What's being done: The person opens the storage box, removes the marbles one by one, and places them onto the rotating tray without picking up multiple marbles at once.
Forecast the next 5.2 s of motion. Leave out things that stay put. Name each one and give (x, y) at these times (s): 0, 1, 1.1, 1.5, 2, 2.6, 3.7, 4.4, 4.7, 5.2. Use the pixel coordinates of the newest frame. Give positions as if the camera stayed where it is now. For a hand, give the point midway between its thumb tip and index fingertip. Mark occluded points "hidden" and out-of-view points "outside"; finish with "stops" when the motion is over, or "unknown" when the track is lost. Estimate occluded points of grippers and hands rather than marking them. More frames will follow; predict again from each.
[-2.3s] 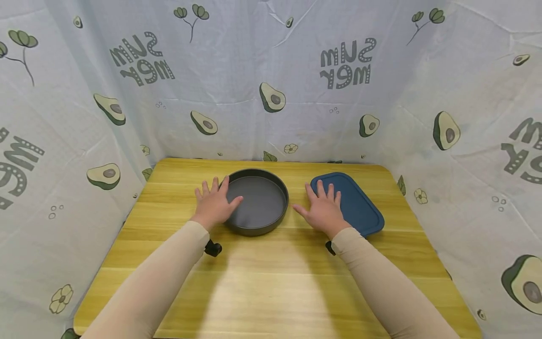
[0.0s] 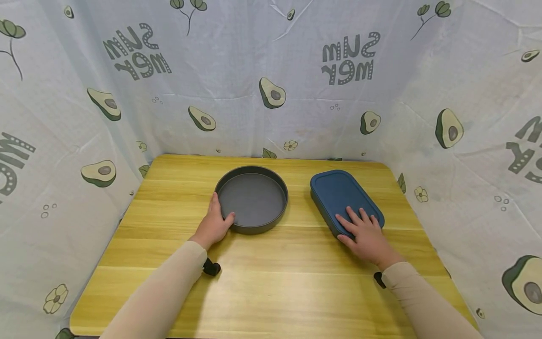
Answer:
blue storage box base: (344, 205) (335, 204) (333, 204) (327, 203) (319, 202) (317, 202) stops
blue storage box lid: (347, 201) (337, 200) (335, 200) (329, 198) (321, 197) stops
right hand: (349, 228) (335, 224) (332, 223) (322, 220) (310, 218) (305, 218) stops

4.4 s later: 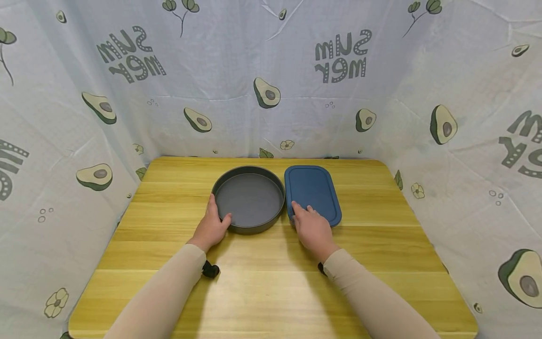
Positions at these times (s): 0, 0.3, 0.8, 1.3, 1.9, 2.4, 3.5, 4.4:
blue storage box lid: (313, 195) (312, 195) (313, 195) (312, 195) (312, 195) (312, 195) (319, 186) (334, 183)
right hand: (302, 213) (300, 218) (300, 215) (301, 215) (301, 215) (301, 214) (318, 199) (350, 192)

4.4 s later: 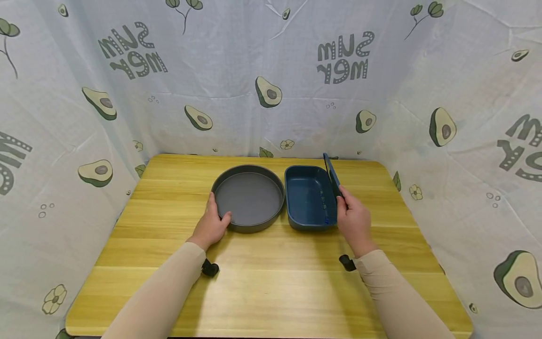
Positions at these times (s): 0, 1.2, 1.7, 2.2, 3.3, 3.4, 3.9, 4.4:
blue storage box lid: (334, 183) (349, 189) (353, 190) (355, 193) (352, 200) stops
right hand: (350, 192) (371, 197) (376, 201) (383, 209) (386, 220) (386, 219) (380, 207) (361, 199)

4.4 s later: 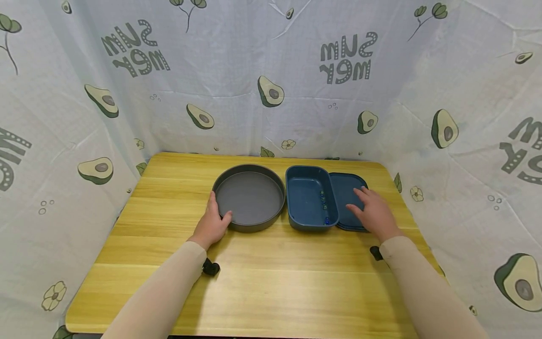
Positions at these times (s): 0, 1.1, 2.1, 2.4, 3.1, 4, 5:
blue marble: hidden hidden hidden hidden (297, 211) (293, 198) (274, 195)
right hand: (362, 200) (311, 212) (304, 219) (304, 220) (304, 221) (300, 203) (281, 199)

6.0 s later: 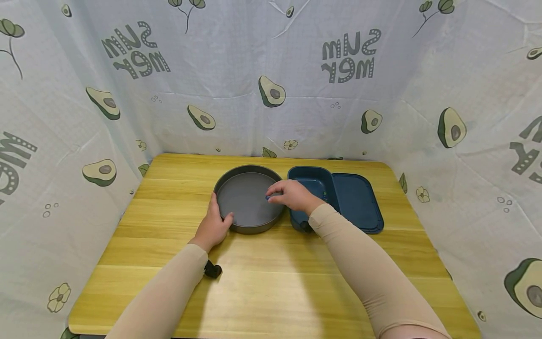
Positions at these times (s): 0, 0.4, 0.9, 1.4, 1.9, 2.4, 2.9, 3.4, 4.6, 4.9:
blue marble: (268, 198) (257, 219) (257, 219) hidden hidden hidden hidden hidden hidden hidden
greenish glass marble: hidden hidden hidden hidden hidden hidden hidden (322, 217) (308, 202) (302, 200)
right hand: (277, 200) (277, 199) (289, 197) (322, 207) (330, 222) (336, 227) (337, 226) (332, 219) (318, 204) (313, 202)

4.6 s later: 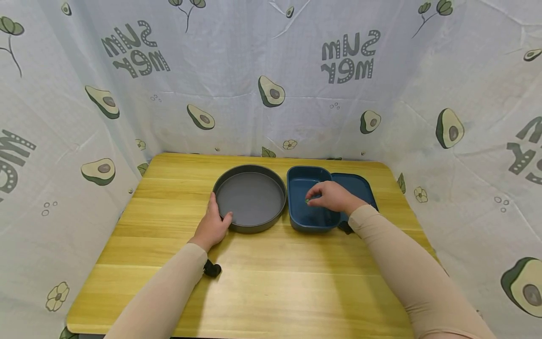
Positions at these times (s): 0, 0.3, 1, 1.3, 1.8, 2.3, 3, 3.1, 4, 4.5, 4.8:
greenish glass marble: (307, 202) (301, 199) (295, 197) (291, 196) (283, 194) (277, 193) (266, 195) (265, 195) (263, 197) (260, 201) (250, 215)
right hand: (317, 204) (312, 201) (304, 199) (300, 198) (293, 196) (285, 195) (274, 197) (274, 197) stops

